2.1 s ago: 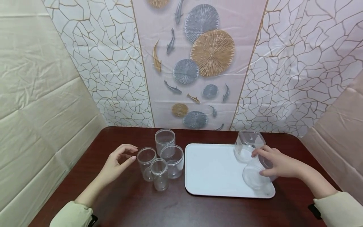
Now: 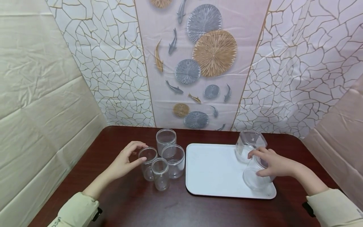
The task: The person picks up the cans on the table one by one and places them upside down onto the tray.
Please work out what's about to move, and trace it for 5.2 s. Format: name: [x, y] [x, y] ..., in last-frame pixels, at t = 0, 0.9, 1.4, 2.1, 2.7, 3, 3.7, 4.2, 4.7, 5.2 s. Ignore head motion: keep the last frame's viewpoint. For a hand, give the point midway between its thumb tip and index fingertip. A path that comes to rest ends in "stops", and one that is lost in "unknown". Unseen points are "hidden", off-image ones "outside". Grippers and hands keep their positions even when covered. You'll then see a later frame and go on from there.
tall slim clear plastic jar: [149, 164] [149, 164] [149, 164] [149, 164] [150, 165] [150, 164] [148, 159] [144, 147] [142, 138] [144, 134]
left hand: [151, 153] [155, 153] [160, 155] [157, 164] [157, 165] [158, 164] [154, 157] [148, 147] [146, 138] [146, 134]
right hand: [253, 166] [253, 162] [250, 151] [235, 163] [231, 166] [231, 166] [231, 168] [232, 164] [233, 159] [236, 150]

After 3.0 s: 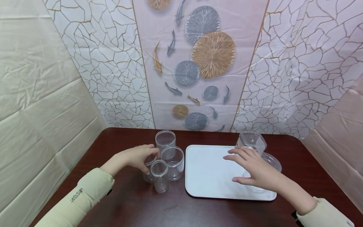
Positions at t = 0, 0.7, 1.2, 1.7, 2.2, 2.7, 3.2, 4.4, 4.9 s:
tall slim clear plastic jar: [149, 166] [147, 161] [143, 149] [141, 140] [143, 136] [145, 132] [154, 132] [173, 140] [179, 143]
left hand: [157, 166] [153, 158] [147, 148] [145, 140] [145, 135] [146, 132] [154, 131] [169, 138] [175, 141]
right hand: [230, 168] [230, 169] [231, 166] [232, 160] [235, 151] [238, 146] [243, 139] [240, 134] [236, 134]

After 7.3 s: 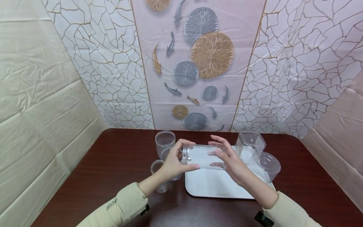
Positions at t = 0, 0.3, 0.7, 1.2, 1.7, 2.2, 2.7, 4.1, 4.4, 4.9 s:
tall slim clear plastic jar: [204, 157] [204, 158] [204, 158] [204, 157] [206, 159] [210, 157] [214, 155] [216, 151] [217, 149] [222, 147]
left hand: [200, 154] [200, 156] [199, 158] [199, 158] [198, 161] [188, 159] [180, 160] [170, 163] [170, 163] [165, 164]
right hand: [215, 142] [214, 148] [213, 149] [214, 149] [216, 149] [220, 147] [223, 146] [217, 144] [216, 143] [220, 141]

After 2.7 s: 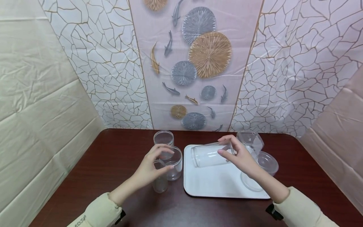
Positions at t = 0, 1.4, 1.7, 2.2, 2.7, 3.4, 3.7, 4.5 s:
tall slim clear plastic jar: [212, 154] [214, 150] [215, 148] [220, 147] stops
left hand: [178, 160] [169, 163] [168, 163] [163, 164] [163, 164] [163, 164] [163, 164] [160, 164]
right hand: [221, 145] [215, 144] [214, 142] [218, 140] [219, 145] [219, 143] [218, 142] [217, 138]

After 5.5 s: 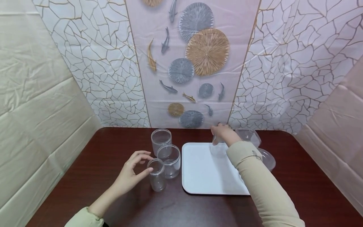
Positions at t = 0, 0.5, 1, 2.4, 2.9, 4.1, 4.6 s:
left hand: [157, 164] [156, 163] [156, 161] [155, 146] [162, 132] [175, 129] [177, 135]
right hand: [216, 139] [214, 138] [214, 132] [230, 130] [237, 132] [236, 136] [238, 138]

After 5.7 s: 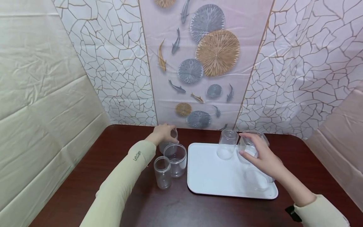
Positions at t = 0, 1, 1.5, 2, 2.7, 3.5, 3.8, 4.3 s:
large slightly frosted plastic jar: [168, 139] [172, 128] [174, 118] [171, 117] [184, 121] [196, 133] [198, 136] [206, 146]
left hand: [181, 135] [178, 120] [175, 113] [171, 110] [180, 116] [190, 129] [192, 133] [198, 142]
right hand: [242, 143] [241, 141] [240, 140] [240, 138] [239, 132] [235, 134] [232, 133] [225, 137]

